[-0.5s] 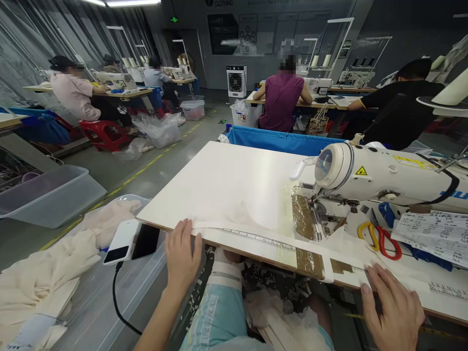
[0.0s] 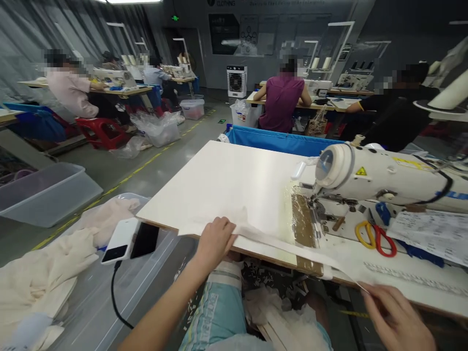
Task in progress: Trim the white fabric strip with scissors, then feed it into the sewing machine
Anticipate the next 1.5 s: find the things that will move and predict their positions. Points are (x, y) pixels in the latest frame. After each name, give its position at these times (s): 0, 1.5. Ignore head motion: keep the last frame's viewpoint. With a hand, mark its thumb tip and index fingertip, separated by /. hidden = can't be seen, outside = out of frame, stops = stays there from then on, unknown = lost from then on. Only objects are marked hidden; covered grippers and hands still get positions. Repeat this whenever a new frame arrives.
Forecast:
sheer white fabric strip: (274, 241) (264, 191)
left hand: (234, 232)/(235, 229) (304, 334)/outside

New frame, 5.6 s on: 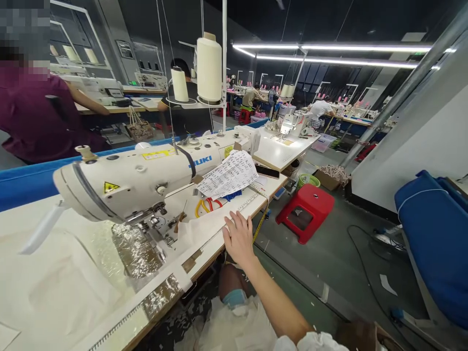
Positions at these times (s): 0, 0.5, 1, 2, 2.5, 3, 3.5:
sheer white fabric strip: (157, 281) (137, 308) outside hidden hidden hidden hidden
sheer white fabric strip: hidden hidden hidden hidden outside outside (106, 338)
right hand: (223, 229)/(222, 219) (215, 251)/(215, 236) (192, 327)/(189, 333) (221, 345)/outside outside (180, 348)/outside (223, 223)/(226, 223)

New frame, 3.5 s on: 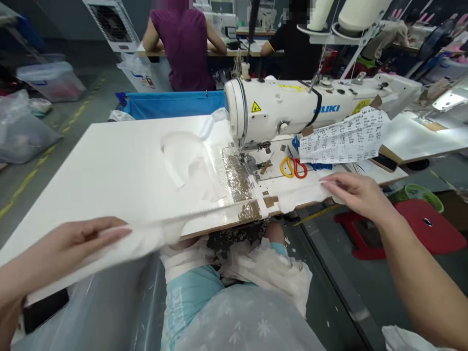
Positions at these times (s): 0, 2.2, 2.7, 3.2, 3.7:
sheer white fabric strip: (219, 213) (200, 215) (237, 203) (237, 203) (211, 209)
right hand: (326, 183)/(322, 185) (295, 208)/(290, 193) (299, 196)/(297, 185) (308, 190)/(307, 182) (286, 206)/(282, 193)

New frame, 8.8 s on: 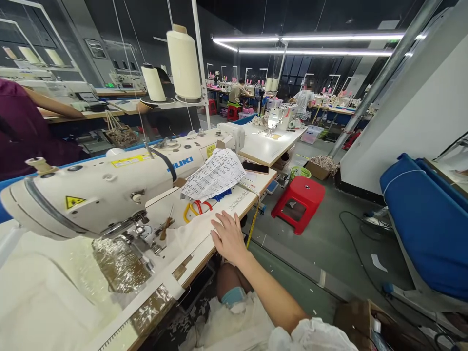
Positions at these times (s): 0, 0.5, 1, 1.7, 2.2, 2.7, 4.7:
sheer white fabric strip: (146, 291) (123, 322) outside hidden hidden hidden hidden
sheer white fabric strip: hidden hidden hidden outside outside outside (134, 314)
right hand: (212, 231)/(209, 223) (208, 256)/(208, 246) (210, 322)/(211, 320) outside (209, 286)/(219, 282) (218, 232)/(208, 232) (203, 257)/(196, 245)

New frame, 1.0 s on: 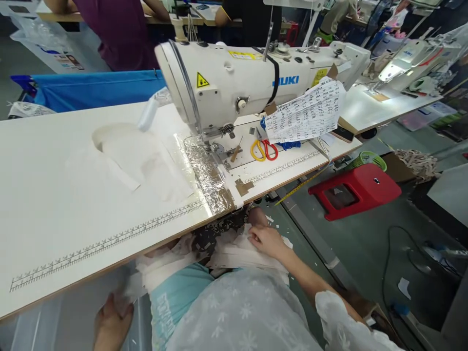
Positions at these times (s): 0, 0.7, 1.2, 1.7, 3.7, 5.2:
sheer white fabric strip: hidden (241, 251) (199, 258) (181, 203) (212, 201) (168, 253)
left hand: (126, 293)/(118, 278) (236, 246)/(241, 251) (112, 286)/(114, 294) (25, 273)/(46, 252) unknown
right hand: (249, 236)/(249, 235) (246, 245)/(247, 251) (278, 212)/(281, 214) (284, 176)/(273, 171) (264, 189)/(261, 177) (253, 228)/(244, 224)

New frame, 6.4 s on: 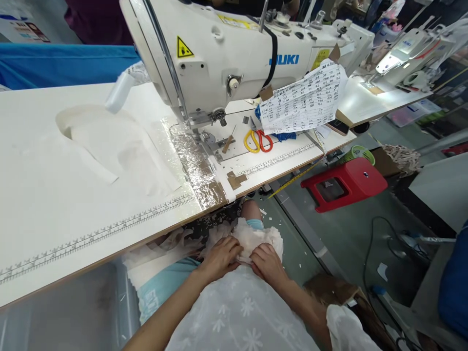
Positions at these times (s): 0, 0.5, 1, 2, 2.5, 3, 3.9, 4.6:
bundle of white fabric strips: (249, 242) (248, 249) (253, 249) (249, 248) (113, 317) (189, 249) (221, 244) (221, 244)
left hand: (238, 261)/(243, 252) (238, 262)/(239, 256) (247, 268)/(248, 242) (240, 265)/(244, 248) outside/(24, 341) (138, 283)/(137, 266) (208, 271)/(216, 264) (214, 270)/(221, 266)
right hand: (252, 260)/(250, 262) (248, 244)/(252, 245) (258, 255)/(260, 250) (258, 268)/(253, 256) (210, 290)/(192, 272) (220, 230)/(214, 226) (240, 242)/(241, 240) (241, 242)/(241, 246)

